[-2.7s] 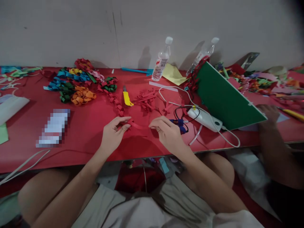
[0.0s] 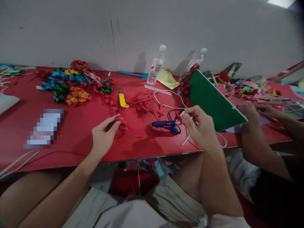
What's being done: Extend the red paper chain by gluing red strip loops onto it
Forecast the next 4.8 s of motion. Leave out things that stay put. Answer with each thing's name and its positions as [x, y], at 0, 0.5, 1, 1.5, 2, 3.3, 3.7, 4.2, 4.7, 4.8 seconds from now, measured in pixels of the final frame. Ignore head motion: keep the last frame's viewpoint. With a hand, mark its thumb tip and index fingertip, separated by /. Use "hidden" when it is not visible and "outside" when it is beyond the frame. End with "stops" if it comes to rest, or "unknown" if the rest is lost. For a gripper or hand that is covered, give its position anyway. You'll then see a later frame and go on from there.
red paper chain: [114, 108] [114, 110] [116, 112] [116, 113] [116, 113] [116, 113] [115, 111] [113, 111] [118, 113] [118, 113]
blue hot glue gun: [165, 125] [159, 120] [154, 128] [152, 129] [153, 130] [156, 130] [165, 120] stops
red paper strip: [120, 119] [122, 123] [127, 130] [127, 131] [127, 131] [127, 130] [123, 125] [121, 126] [132, 133] [132, 134]
left hand: [120, 123]/[117, 115] [121, 126]/[121, 119] [126, 134]/[125, 123] [127, 134]/[125, 124] [127, 135]/[126, 124] [127, 135]/[126, 124] [123, 127]/[117, 122] [120, 129]/[117, 124] [130, 137]/[125, 132] [130, 137]/[125, 132]
right hand: [180, 116]/[181, 117] [163, 126]/[164, 126] [159, 137]/[157, 133] [158, 138]/[156, 135] [158, 138]/[155, 135] [160, 138]/[157, 133] [169, 124]/[169, 124] [182, 119]/[175, 113] [135, 139]/[136, 129] [136, 137]/[136, 131]

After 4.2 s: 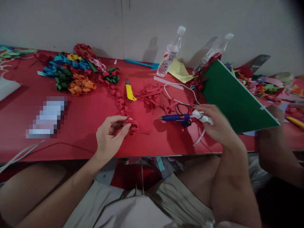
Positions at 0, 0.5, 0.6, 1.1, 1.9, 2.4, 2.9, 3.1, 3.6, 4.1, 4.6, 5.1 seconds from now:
red paper chain: [121, 103] [127, 106] [127, 106] [127, 107] [126, 107] [128, 107] [128, 106] [129, 106] [130, 107] [129, 108] [128, 107] [126, 107]
red paper strip: [130, 122] [142, 131] [143, 131] [144, 131] [141, 128] [145, 129] [145, 128] [144, 129] [146, 130] [146, 131] [145, 131] [142, 128]
left hand: [128, 124]/[125, 119] [139, 134]/[134, 128] [140, 135]/[135, 129] [139, 134]/[138, 129] [135, 128]/[134, 127] [138, 130]/[143, 126] [138, 130]/[142, 125] [139, 130]/[142, 124] [139, 132]/[145, 129] [139, 136]/[146, 130] [144, 135]/[142, 133] [141, 131]/[140, 131]
right hand: [198, 118]/[191, 110] [147, 137]/[148, 126] [148, 135]/[148, 128] [146, 133]/[146, 130] [144, 133]/[146, 130] [147, 133]/[148, 130] [147, 133]/[148, 131] [148, 134]/[149, 132] [147, 133]/[149, 132] [145, 133]/[147, 133] [148, 130]/[143, 127] [146, 132]/[145, 131]

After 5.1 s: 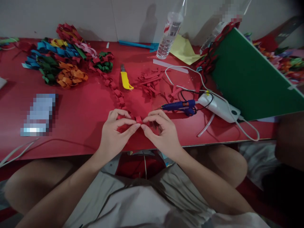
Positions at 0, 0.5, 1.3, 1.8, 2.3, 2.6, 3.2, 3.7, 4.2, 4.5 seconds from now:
red paper chain: [119, 97] [118, 97] [118, 98] [115, 97] [117, 104] [118, 101] [97, 101] [95, 97] [90, 97] [91, 97]
red paper strip: [140, 120] [145, 119] [146, 123] [150, 124] [147, 126] [145, 126] [139, 121] [139, 120] [136, 115] [132, 113]
left hand: [139, 124]/[138, 124] [138, 122]/[136, 114] [144, 129]/[143, 117] [142, 129]/[143, 115] [113, 111]/[123, 97] [102, 106]/[111, 92] [84, 87]/[84, 59] [139, 123]/[142, 111] [135, 119]/[136, 112] [135, 117]/[135, 108]
right hand: [144, 125]/[143, 123] [149, 121]/[149, 122] [144, 126]/[147, 128] [152, 128]/[152, 128] [145, 129]/[149, 130] [143, 127]/[149, 129] [137, 124]/[141, 125] [139, 121]/[139, 121] [163, 90]/[162, 93] [174, 101]/[163, 95]

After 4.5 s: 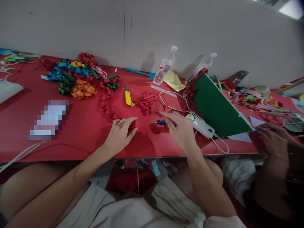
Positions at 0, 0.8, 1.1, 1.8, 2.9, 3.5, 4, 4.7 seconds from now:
red paper chain: [105, 109] [108, 108] [109, 108] [107, 109] [112, 109] [114, 110] [115, 110] [114, 108]
blue hot glue gun: [162, 122] [162, 122] [162, 122] [162, 122] [162, 122] [162, 122] [162, 122] [170, 122]
red paper strip: [133, 124] [135, 128] [138, 132] [135, 129] [138, 129] [139, 129] hidden hidden
red paper strip: [161, 117] [148, 127] [152, 130] [162, 128] [153, 127] [148, 130] [143, 128] [138, 122]
left hand: [136, 128]/[136, 120] [136, 124]/[133, 125] [141, 127]/[138, 126] [136, 128]/[139, 124] [142, 131]/[140, 127] [143, 131]/[141, 127] [144, 133]/[144, 122] [138, 124]/[135, 115]
right hand: [166, 118]/[159, 113] [152, 133]/[154, 120] [148, 132]/[149, 127] [155, 126]/[155, 123] [155, 128]/[153, 115] [148, 133]/[148, 126] [149, 133]/[144, 129] [174, 129]/[178, 127]

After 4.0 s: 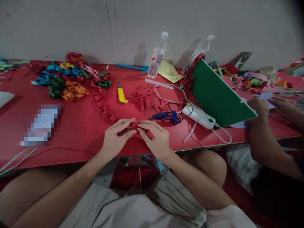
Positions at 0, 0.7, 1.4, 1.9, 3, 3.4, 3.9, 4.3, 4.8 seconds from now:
red paper chain: [102, 109] [101, 106] [101, 109] [100, 109] [101, 109] [101, 109] [99, 108] [95, 108] [102, 106]
blue hot glue gun: [167, 116] [167, 116] [160, 125] [158, 127] [160, 127] [163, 125] [167, 113] [165, 131] [165, 131]
red paper strip: [134, 125] [129, 120] [127, 123] [127, 125] [128, 125] [128, 125] [127, 123] [126, 123] [133, 125]
left hand: [136, 130]/[135, 118] [128, 121]/[126, 112] [128, 127]/[124, 114] [127, 130]/[123, 114] [128, 130]/[125, 115] [128, 129]/[125, 115] [125, 124]/[120, 120] [124, 125]/[122, 120] [130, 127]/[127, 122]
right hand: [141, 130]/[135, 127] [170, 123]/[175, 120] [160, 133]/[156, 121] [157, 134]/[152, 124] [158, 134]/[153, 123] [161, 133]/[156, 121] [167, 117]/[170, 121] [191, 112]/[190, 99] [135, 127]/[136, 123]

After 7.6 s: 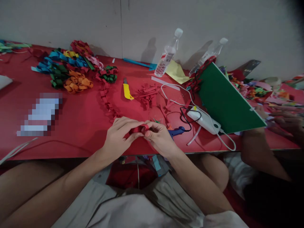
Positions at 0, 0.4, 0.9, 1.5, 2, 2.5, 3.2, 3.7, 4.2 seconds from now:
red paper chain: [107, 105] [108, 105] [108, 105] [109, 106] [108, 105] [107, 105] [108, 106] [104, 105] [98, 113]
red paper strip: [145, 128] [146, 128] [147, 129] [149, 130] [147, 130] [144, 133] [141, 134] [142, 132] [128, 125]
left hand: [143, 132]/[144, 125] [145, 136]/[145, 126] [144, 134]/[145, 122] [143, 133]/[145, 129] [144, 136]/[143, 128] [139, 135]/[142, 125] [132, 135]/[142, 132] [134, 135]/[139, 117] [100, 115]/[112, 96]
right hand: [144, 134]/[144, 131] [146, 134]/[146, 134] [149, 126]/[148, 132] [148, 132]/[150, 136] [148, 133]/[148, 136] [145, 133]/[145, 137] [140, 140]/[140, 142] [141, 134]/[146, 138] [125, 127]/[129, 129]

